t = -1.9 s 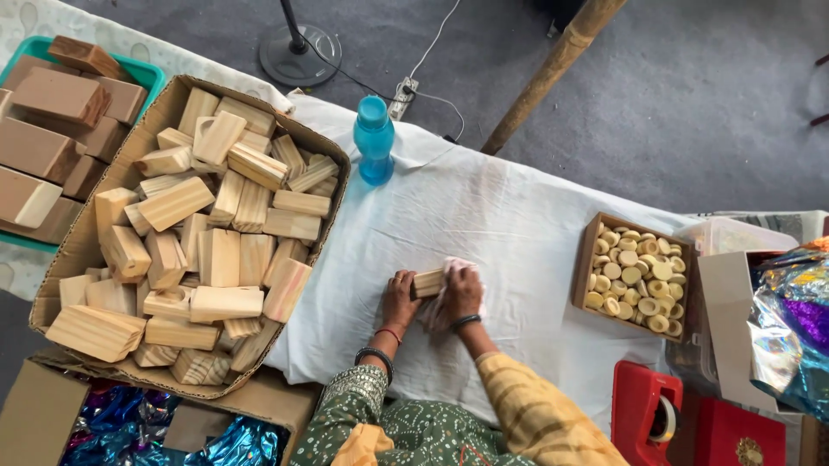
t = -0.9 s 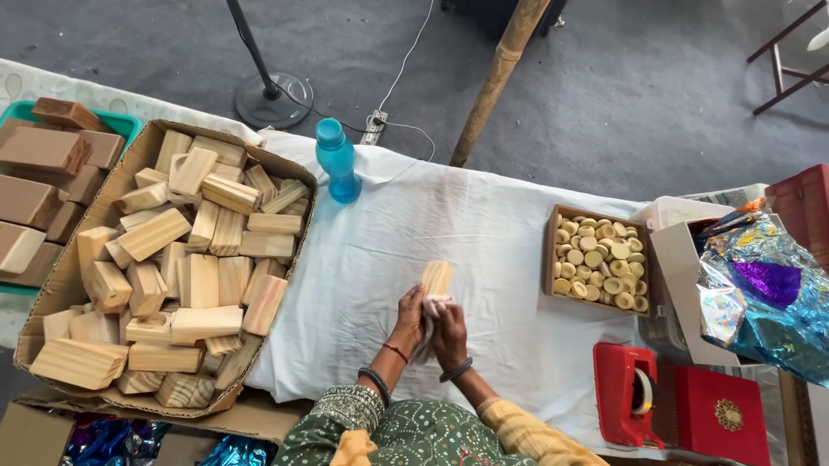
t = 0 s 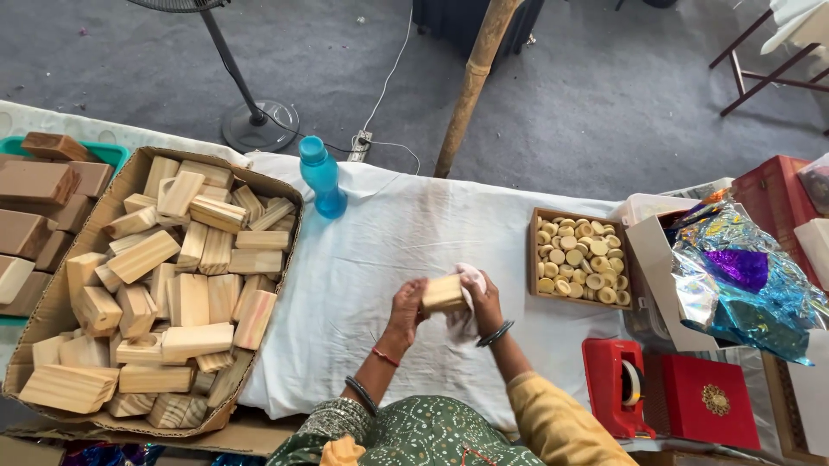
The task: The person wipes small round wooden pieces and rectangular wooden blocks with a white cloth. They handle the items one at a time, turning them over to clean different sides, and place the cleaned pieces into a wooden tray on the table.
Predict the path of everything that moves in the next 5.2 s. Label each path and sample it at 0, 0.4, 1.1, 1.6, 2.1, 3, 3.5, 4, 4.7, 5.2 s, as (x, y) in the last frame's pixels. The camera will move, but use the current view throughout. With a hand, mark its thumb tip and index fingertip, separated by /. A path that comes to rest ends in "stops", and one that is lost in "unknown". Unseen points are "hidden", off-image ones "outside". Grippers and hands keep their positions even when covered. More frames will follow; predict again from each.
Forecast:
light wooden block: (443, 293) (432, 293) (423, 288) (445, 328) (426, 293) (444, 292) (440, 287) (447, 299) stops
white wiping cloth: (466, 298) (471, 304) (442, 307) (454, 296) (446, 318) (469, 293) (444, 291) (463, 302) (468, 308) (477, 287)
left hand: (425, 281)/(433, 282) (423, 284)/(432, 275) (411, 284)/(415, 273) (451, 307)/(448, 283) (424, 288)/(403, 270) (424, 292)/(431, 288) (425, 296)/(431, 284) (431, 298)/(440, 289) (431, 298)/(436, 283) (435, 285)/(442, 271)
right hand: (458, 279)/(451, 274) (467, 302)/(467, 291) (446, 314)/(442, 297) (459, 289)/(447, 285) (442, 315)/(447, 311) (457, 308)/(467, 288) (448, 315)/(447, 295) (469, 272)/(459, 269) (456, 308)/(467, 292) (474, 292)/(469, 284)

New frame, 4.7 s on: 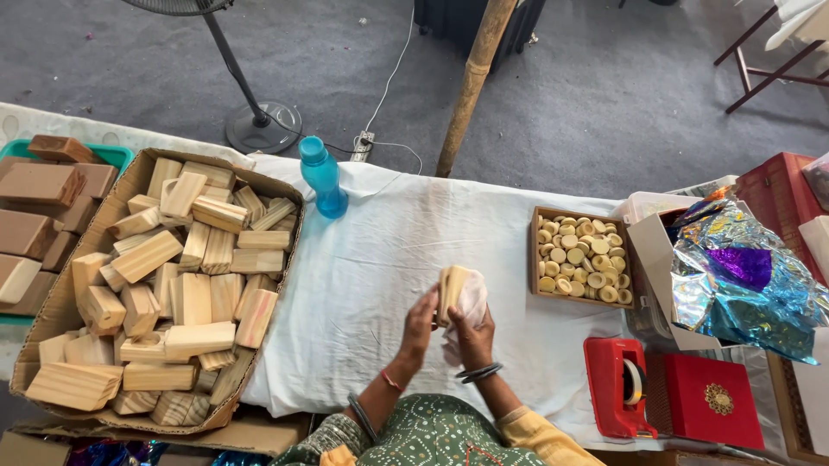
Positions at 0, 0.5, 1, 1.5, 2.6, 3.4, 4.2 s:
light wooden block: (452, 294) (452, 299) (452, 295) (436, 284) (433, 294) (435, 321) (439, 340)
white wiping cloth: (470, 304) (479, 283) (492, 272) (489, 292) (469, 308) (454, 291) (443, 294)
left hand: (433, 294)/(438, 280) (436, 281)/(444, 268) (428, 288)/(445, 282) (416, 279)/(426, 274) (422, 291)/(418, 287) (425, 286)/(432, 273) (453, 313)/(459, 308)
right hand: (458, 305)/(470, 289) (476, 289)/(471, 281) (484, 282)/(489, 270) (477, 302)/(484, 289) (461, 308)/(454, 301) (453, 303)/(454, 285) (453, 298)/(439, 292)

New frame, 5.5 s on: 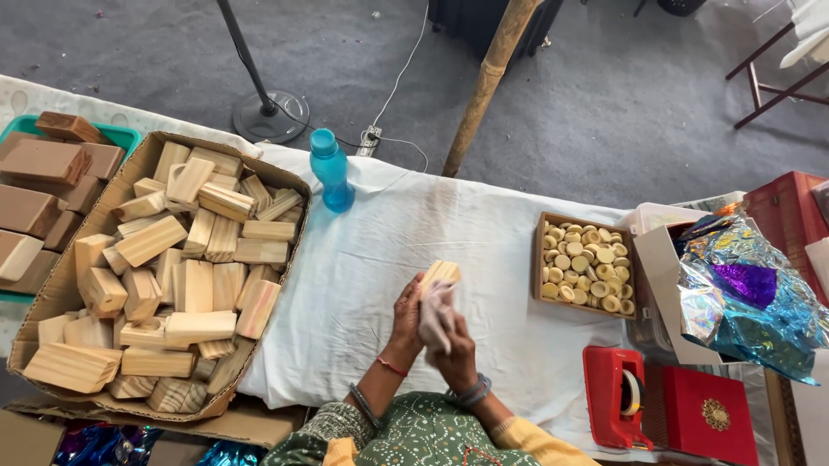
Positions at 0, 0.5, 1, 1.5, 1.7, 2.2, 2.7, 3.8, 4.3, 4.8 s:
light wooden block: (438, 283) (440, 300) (449, 295) (447, 305) (453, 312) (450, 288) (449, 283) (448, 294) (444, 301) (443, 343)
white wiping cloth: (435, 315) (451, 281) (466, 315) (478, 313) (482, 300) (469, 299) (442, 297) (429, 305) (471, 303) (464, 298)
left hand: (420, 285)/(426, 272) (436, 302)/(431, 274) (436, 301)/(429, 274) (421, 268)/(420, 258) (446, 285)/(454, 288) (428, 284)/(442, 288) (431, 298)/(435, 282) (445, 321)/(420, 282) (445, 322)/(432, 296) (450, 309)/(448, 292)
right hand: (438, 334)/(441, 312) (441, 299)/(443, 276) (474, 301)/(465, 295) (469, 309)/(465, 298) (472, 297)/(468, 291) (453, 321)/(462, 302) (441, 323)/(440, 298) (423, 324)/(422, 301) (470, 293)/(468, 283) (459, 299)/(454, 293)

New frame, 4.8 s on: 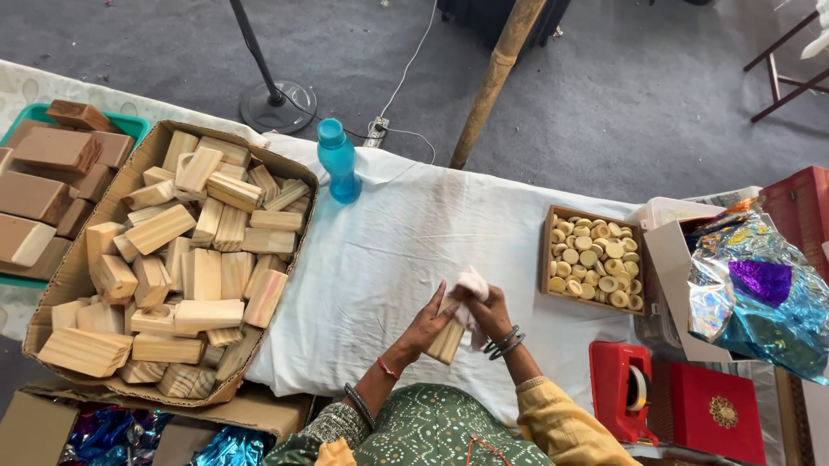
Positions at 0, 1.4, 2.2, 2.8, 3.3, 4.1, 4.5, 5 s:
light wooden block: (447, 337) (392, 272) (396, 275) (397, 275) (395, 274) (384, 287) (400, 318) (416, 339)
white wiping cloth: (469, 293) (466, 300) (424, 263) (394, 293) (409, 267) (389, 295) (455, 306) (433, 292)
left hand: (454, 304)/(453, 286) (384, 282)/(361, 265) (385, 290)/(380, 263) (377, 290)/(381, 264) (384, 291)/(377, 263) (382, 284)/(385, 284) (394, 295)/(400, 296) (419, 304)/(410, 287)
right hand: (464, 293)/(459, 287) (459, 308)/(459, 299) (419, 275)/(415, 263) (387, 313)/(392, 295) (407, 275)/(410, 257) (389, 309)/(394, 273) (444, 312)/(447, 296) (421, 303)/(416, 299)

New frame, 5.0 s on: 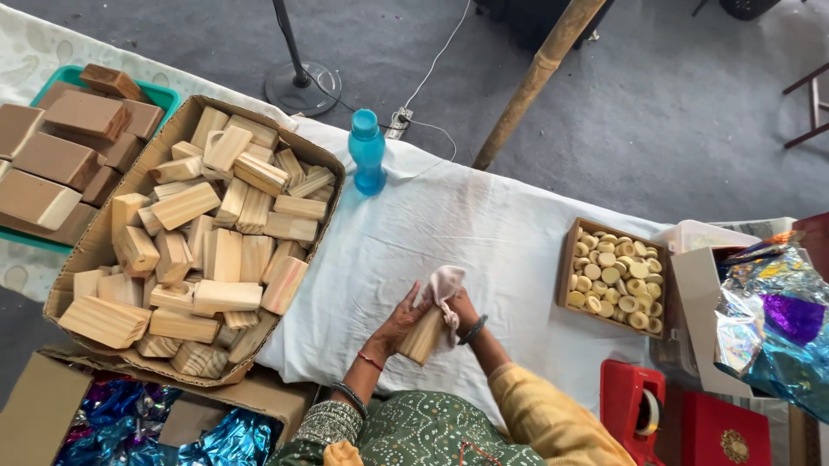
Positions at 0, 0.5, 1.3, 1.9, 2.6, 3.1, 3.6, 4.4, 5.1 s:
light wooden block: (424, 334) (419, 302) (457, 302) (451, 284) (453, 279) (463, 291) (447, 318) (435, 297) (461, 289)
white wiping cloth: (443, 289) (446, 344) (494, 298) (483, 320) (454, 325) (464, 311) (488, 305) (459, 357) (497, 297)
left hand: (430, 300)/(421, 282) (404, 275)/(412, 277) (442, 298)/(443, 290) (438, 290)/(437, 273) (446, 289)/(445, 270) (454, 298)/(441, 275) (446, 288)/(439, 271) (421, 266)/(428, 269) (443, 283)/(447, 280)
right hand: (431, 299)/(426, 294) (445, 341)/(449, 325) (485, 295)/(490, 278) (479, 311)/(485, 294) (455, 324)/(469, 296) (462, 311)/(463, 284) (486, 292)/(493, 270) (443, 355)/(443, 334) (481, 315)/(494, 275)

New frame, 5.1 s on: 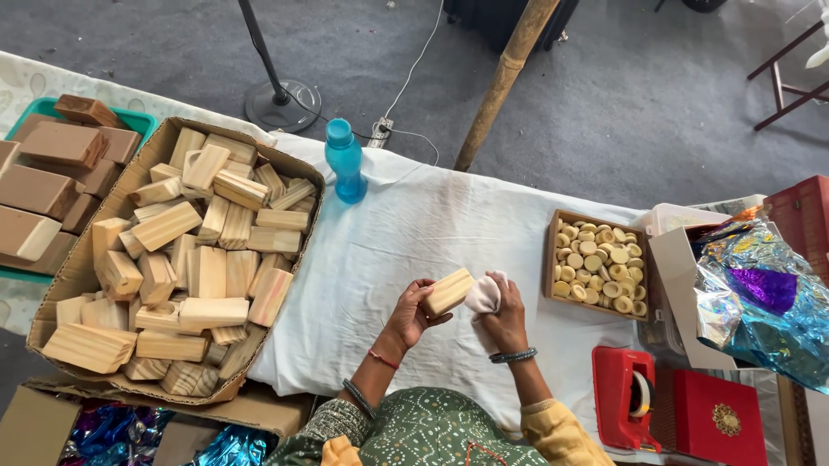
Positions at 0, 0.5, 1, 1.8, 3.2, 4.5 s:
light wooden block: (448, 291) (444, 288) (444, 276) (459, 291) (436, 289) (430, 287)
white wiping cloth: (483, 296) (442, 348) (437, 333) (469, 317) (448, 345) (444, 279)
left hand: (430, 287)/(433, 284) (422, 277)/(429, 277) (426, 277)/(431, 267) (450, 301)/(449, 282) (422, 289)/(424, 286) (421, 305)/(417, 279)
right hand: (469, 316)/(479, 274) (435, 354)/(425, 333) (441, 329)/(439, 307) (465, 304)/(476, 291) (448, 354)/(440, 335) (442, 293)/(435, 275)

